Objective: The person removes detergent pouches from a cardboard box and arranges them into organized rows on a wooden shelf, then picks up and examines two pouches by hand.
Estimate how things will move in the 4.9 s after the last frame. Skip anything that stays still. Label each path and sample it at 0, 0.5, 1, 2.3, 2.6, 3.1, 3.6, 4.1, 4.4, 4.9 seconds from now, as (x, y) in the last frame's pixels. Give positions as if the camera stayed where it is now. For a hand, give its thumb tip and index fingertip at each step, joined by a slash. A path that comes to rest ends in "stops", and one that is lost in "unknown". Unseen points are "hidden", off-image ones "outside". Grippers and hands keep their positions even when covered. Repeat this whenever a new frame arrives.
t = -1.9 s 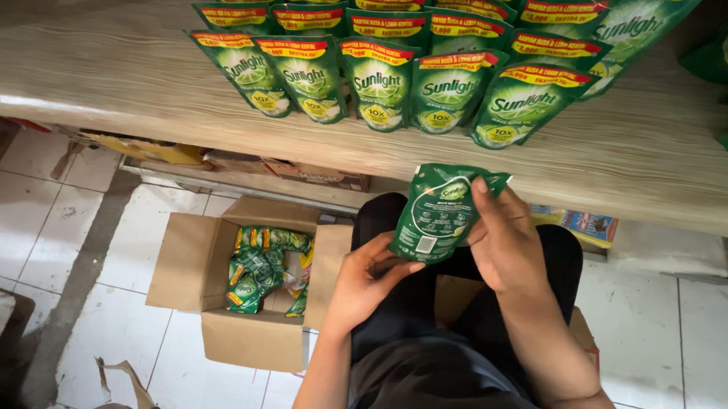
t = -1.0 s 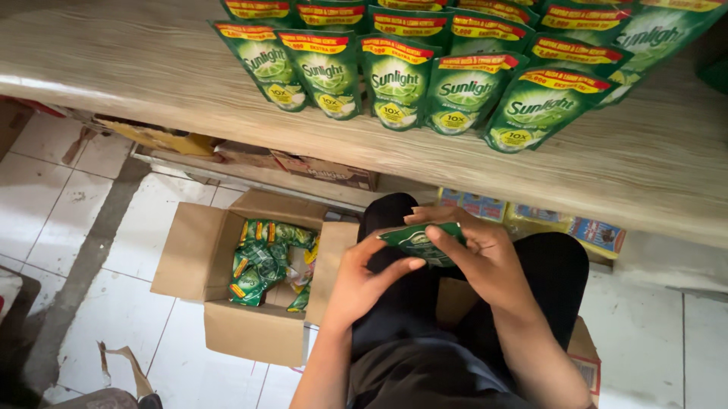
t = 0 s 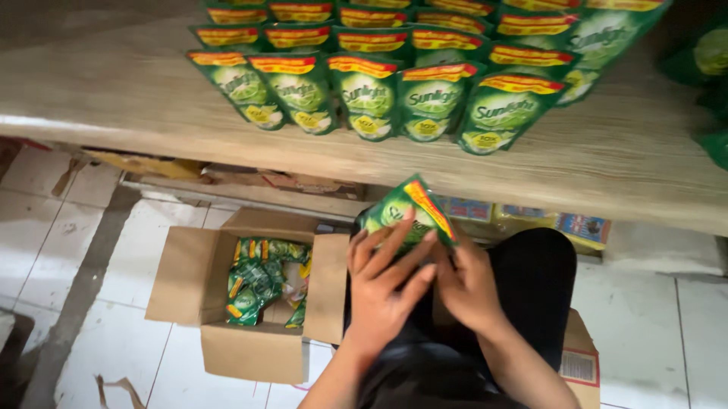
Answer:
green Sunlight detergent pouch: (407, 216) (479, 238) (625, 146) hidden hidden hidden hidden hidden hidden hidden
green Sunlight detergent pouch: hidden hidden hidden hidden hidden hidden hidden hidden (272, 276) (299, 284)
left hand: (430, 270)/(427, 237) (464, 230)/(453, 224) (525, 193)/(522, 158) (456, 219)/(452, 189) (343, 253)/(332, 239) (298, 310)/(293, 303) (270, 285)/(249, 286) (270, 279)/(260, 290) (278, 277)/(270, 279) (307, 278)/(301, 273)
right hand: (435, 248)/(434, 216) (515, 236)/(509, 216) (689, 142)/(678, 151) unknown

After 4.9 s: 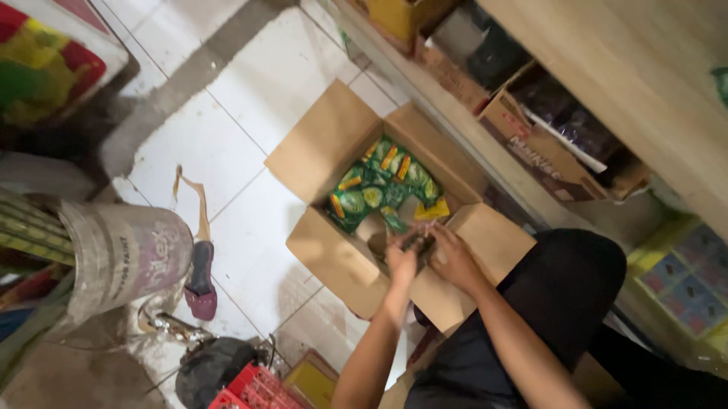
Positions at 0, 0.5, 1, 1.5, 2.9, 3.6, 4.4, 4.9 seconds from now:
green Sunlight detergent pouch: (414, 244) (414, 233) (431, 256) (421, 229) (421, 217) (428, 235) (439, 235) (460, 225)
left hand: (419, 240)/(415, 229) (428, 243)/(416, 216) (436, 264)/(431, 245) (422, 227)/(424, 225) (427, 234)/(408, 212) (416, 236)/(418, 226) (430, 258)/(433, 248) (387, 216)/(372, 206)
right hand: (430, 257)/(427, 227) (439, 234)/(438, 227) (444, 232)/(441, 230) (448, 221)/(438, 216) (433, 231)/(433, 220) (435, 236)/(427, 226) (465, 228)/(447, 224) (463, 225)/(466, 209)

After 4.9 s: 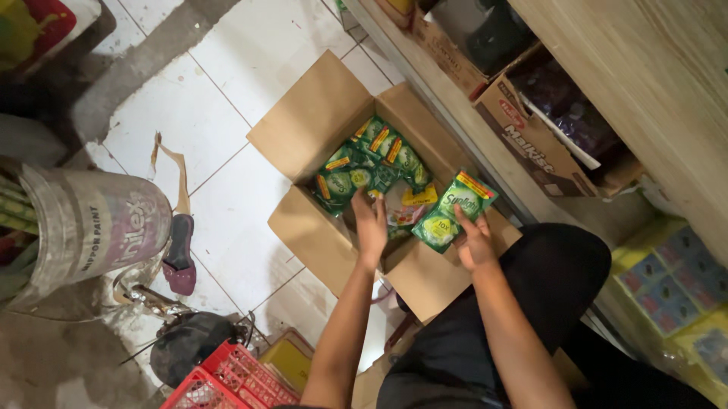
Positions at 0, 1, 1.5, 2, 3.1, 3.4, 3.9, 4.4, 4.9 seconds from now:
green Sunlight detergent pouch: (454, 211) (449, 225) (493, 234) (676, 364) outside outside outside outside outside
green Sunlight detergent pouch: hidden (384, 192) (447, 221) (659, 350) outside outside outside outside outside
left hand: (381, 196)/(366, 186) (385, 194)/(376, 190) (436, 229)/(432, 217) (656, 335)/(642, 328) outside outside outside outside outside
right hand: (457, 211)/(461, 196) (454, 218)/(455, 204) (508, 227)/(500, 215) (720, 379)/(685, 331) outside outside outside outside outside

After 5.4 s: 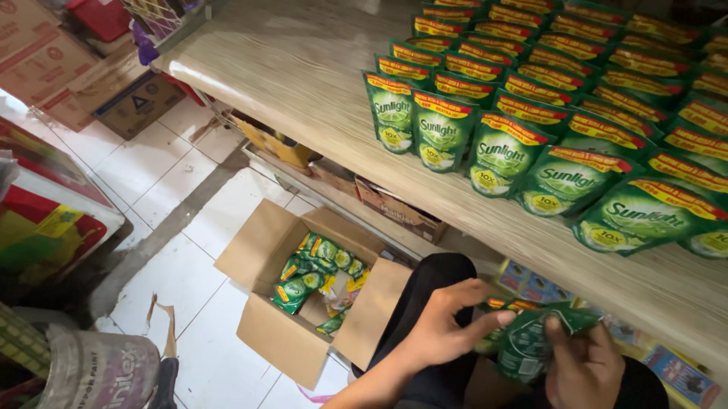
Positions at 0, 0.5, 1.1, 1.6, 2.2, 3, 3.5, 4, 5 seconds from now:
green Sunlight detergent pouch: (535, 339) (533, 331) (528, 276) (490, 252) (534, 270) (604, 295) (546, 299) (504, 266) (468, 230)
green Sunlight detergent pouch: (500, 316) (489, 316) (481, 275) (466, 270) (488, 283) (498, 275) (493, 292) (458, 279) (425, 251)
left hand: (510, 327)/(507, 302) (511, 300)/(498, 297) (499, 258)/(492, 258) (496, 265)/(492, 256) (507, 278)/(506, 262) (494, 264)/(490, 260) (508, 288)/(504, 280) (469, 258)/(464, 262) (428, 224)/(433, 231)
right hand: (552, 321)/(562, 308) (547, 314)/(557, 298) (516, 297)/(552, 269) (476, 297)/(512, 257) (537, 290)/(538, 266) (639, 307)/(626, 283) (574, 294)/(571, 283) (517, 306)/(541, 261) (506, 290)/(520, 260)

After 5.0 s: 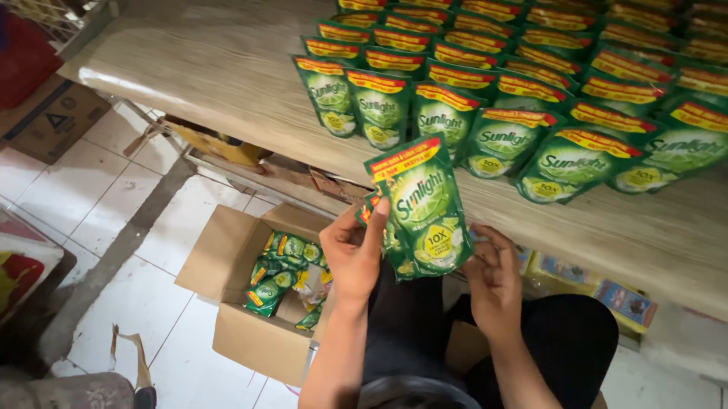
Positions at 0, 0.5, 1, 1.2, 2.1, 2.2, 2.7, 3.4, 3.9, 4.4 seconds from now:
green Sunlight detergent pouch: (422, 207) (427, 209) (427, 212) (430, 212) (704, 228) (727, 198) (673, 176) (681, 170) stops
green Sunlight detergent pouch: (384, 233) (388, 235) (392, 245) (394, 246) (513, 272) (512, 272) (517, 286) (512, 288) (500, 280) (497, 280)
green Sunlight detergent pouch: hidden hidden hidden hidden (535, 238) (538, 236) (547, 254) (542, 257) (526, 239) (512, 222)
left hand: (383, 206)/(390, 212) (390, 212)/(395, 220) (389, 217)/(393, 219) (393, 218)/(396, 221) (499, 249)/(497, 243) (500, 248)/(497, 244) (508, 263)/(507, 255) (503, 263)/(504, 256) (495, 254)/(498, 248) (477, 239)/(479, 234)
right hand: (466, 260)/(475, 229) (466, 263)/(474, 234) (477, 261)/(479, 240) (476, 260)/(478, 239) (697, 252)/(689, 253) (713, 226)/(704, 226) (635, 197)/(662, 195) (640, 214)/(705, 204) (493, 292)/(524, 239) (490, 282)/(511, 247)

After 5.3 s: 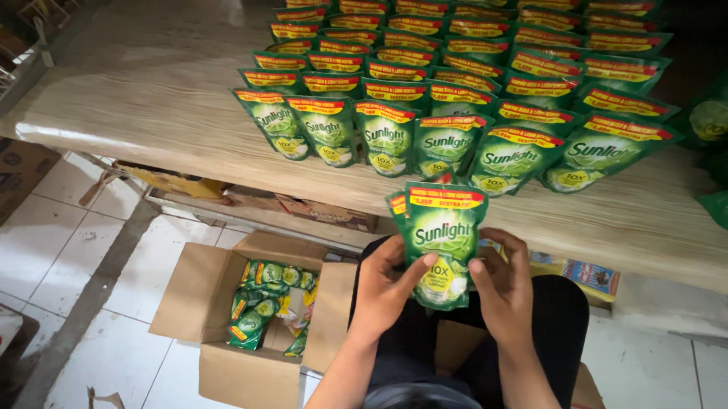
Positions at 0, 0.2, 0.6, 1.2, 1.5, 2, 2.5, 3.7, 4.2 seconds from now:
green Sunlight detergent pouch: (444, 243) (447, 244) (438, 243) (388, 227) (391, 227) (397, 227) (407, 231) (584, 185) (593, 183)
green Sunlight detergent pouch: (399, 209) (401, 210) (389, 208) (335, 213) (338, 214) (346, 212) (359, 210) (436, 262) (503, 266)
left hand: (435, 260)/(434, 239) (438, 263)/(433, 232) (418, 248)/(419, 231) (370, 235)/(364, 222) (369, 234)/(364, 224) (373, 231)/(369, 220) (388, 234)/(384, 222) (431, 265)/(430, 255) (495, 268)/(493, 255)
right hand: (473, 260)/(487, 234) (477, 259)/(477, 252) (466, 258)/(466, 259) (420, 269)/(415, 266) (425, 266)/(422, 269) (428, 263)/(424, 256) (434, 259)/(432, 254) (587, 209)/(616, 196) (541, 275)/(530, 271)

